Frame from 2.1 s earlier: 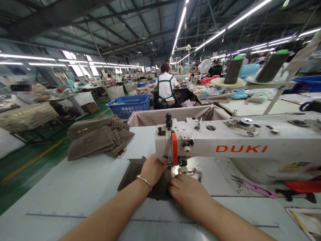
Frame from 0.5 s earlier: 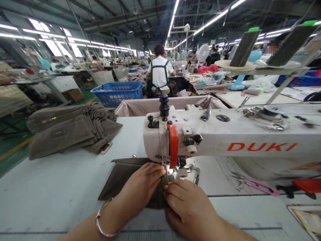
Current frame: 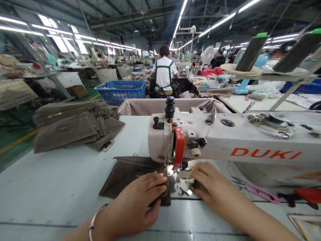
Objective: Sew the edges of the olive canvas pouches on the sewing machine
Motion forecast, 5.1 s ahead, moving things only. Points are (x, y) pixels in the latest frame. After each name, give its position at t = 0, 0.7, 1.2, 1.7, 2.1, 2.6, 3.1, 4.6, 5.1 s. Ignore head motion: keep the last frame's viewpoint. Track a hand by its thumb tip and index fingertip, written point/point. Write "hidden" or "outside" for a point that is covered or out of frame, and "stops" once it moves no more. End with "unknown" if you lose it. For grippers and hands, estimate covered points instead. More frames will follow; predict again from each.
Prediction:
olive canvas pouch: (134, 177) (135, 177) (137, 171) stops
left hand: (158, 204)/(169, 189) (161, 198)/(171, 192) (161, 197)/(170, 191) (163, 193)/(168, 194) (165, 198)/(168, 198) (161, 190)/(167, 187) (164, 195)/(169, 194) (165, 193)/(170, 197) (162, 196)/(171, 196)
right hand: (198, 186)/(188, 182) (173, 210)/(163, 210) (177, 208)/(166, 203) (180, 205)/(167, 198) (179, 207)/(170, 205) (170, 191)/(167, 190) (170, 199)/(166, 202) (179, 208)/(174, 210) (182, 207)/(167, 196)

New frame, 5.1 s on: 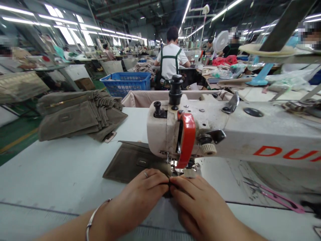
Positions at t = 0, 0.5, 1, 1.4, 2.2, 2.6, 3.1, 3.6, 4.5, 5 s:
olive canvas pouch: (136, 164) (137, 155) (139, 147) (139, 145) (133, 196) (139, 200) (140, 204) (144, 196) (149, 211) (149, 210)
left hand: (164, 192)/(174, 193) (165, 183)/(171, 185) (166, 169)/(170, 171) (163, 164)/(168, 165) (155, 172)/(168, 174) (158, 170)/(169, 175) (162, 180)/(172, 182) (137, 174)/(130, 165) (157, 192)/(178, 194) (160, 191)/(174, 195)
right hand: (185, 205)/(169, 193) (182, 197)/(168, 184) (178, 184)/(169, 170) (177, 185)/(169, 171) (177, 189)/(169, 176) (174, 191)/(166, 173) (176, 192)/(168, 175) (177, 193)/(168, 179) (166, 240)/(170, 240) (167, 238)/(164, 230)

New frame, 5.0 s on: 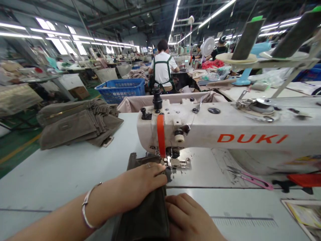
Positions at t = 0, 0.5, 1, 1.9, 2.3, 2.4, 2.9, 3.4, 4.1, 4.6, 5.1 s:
olive canvas pouch: (145, 201) (145, 195) (145, 189) (144, 187) (144, 174) (144, 171) (144, 155) (143, 145) (141, 143) (134, 187) (133, 188)
left hand: (155, 184)/(167, 186) (158, 187)/(169, 180) (154, 232)/(164, 227) (153, 228)/(163, 236) (155, 206)/(165, 210) (156, 201)/(165, 205) (157, 179)/(165, 181) (158, 162)/(163, 164) (157, 158)/(161, 160) (161, 216)/(162, 191) (157, 209)/(168, 196)
right hand: (162, 220)/(160, 216) (161, 219)/(160, 212) (174, 235)/(165, 235) unknown

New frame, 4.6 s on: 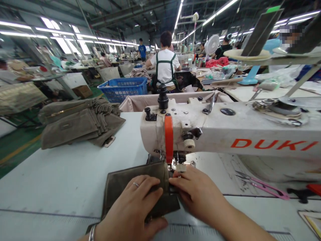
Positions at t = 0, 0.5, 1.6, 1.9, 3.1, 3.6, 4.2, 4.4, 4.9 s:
olive canvas pouch: (135, 191) (134, 192) (139, 156) (135, 163) (137, 155) stops
left hand: (165, 223)/(165, 196) (160, 216)/(172, 202) (157, 175)/(163, 168) (163, 179)/(168, 178) (163, 167)/(166, 168) (164, 167)/(166, 166) (164, 167)/(167, 166) (164, 169)/(168, 168) (152, 200)/(151, 167)
right hand: (180, 186)/(169, 184) (180, 194)/(166, 191) (183, 170)/(181, 170) (175, 179)/(174, 179) (174, 171)/(168, 169) (174, 171)/(170, 172) (174, 170)/(169, 170) (174, 171)/(169, 171) (173, 174)/(168, 169)

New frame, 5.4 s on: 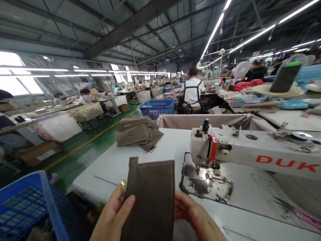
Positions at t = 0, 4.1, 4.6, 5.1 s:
olive canvas pouch: (132, 135) hidden (155, 197) (184, 217)
right hand: (186, 214)/(169, 199) (183, 216)/(181, 204) (186, 203)/(184, 196) (199, 218)/(196, 213)

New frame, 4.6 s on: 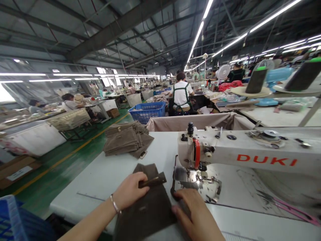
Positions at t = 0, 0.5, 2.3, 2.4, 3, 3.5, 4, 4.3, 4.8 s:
olive canvas pouch: (145, 208) (173, 226) (162, 179) (162, 180) (163, 181) (162, 181) (163, 181) (163, 181) (165, 179)
left hand: (147, 187)/(147, 187) (172, 217)/(175, 210) (185, 165)/(185, 166) (186, 171)/(187, 171) (185, 183)/(193, 178) (185, 183)/(192, 179) (185, 183)/(192, 178) (184, 183)/(191, 179) (187, 207)/(192, 189)
right hand: (177, 208)/(175, 201) (189, 225)/(186, 220) (193, 195)/(192, 197) (194, 200)/(191, 201) (193, 210)/(191, 207) (193, 210)/(191, 208) (195, 208)/(191, 207) (194, 209)/(192, 208) (220, 203)/(204, 195)

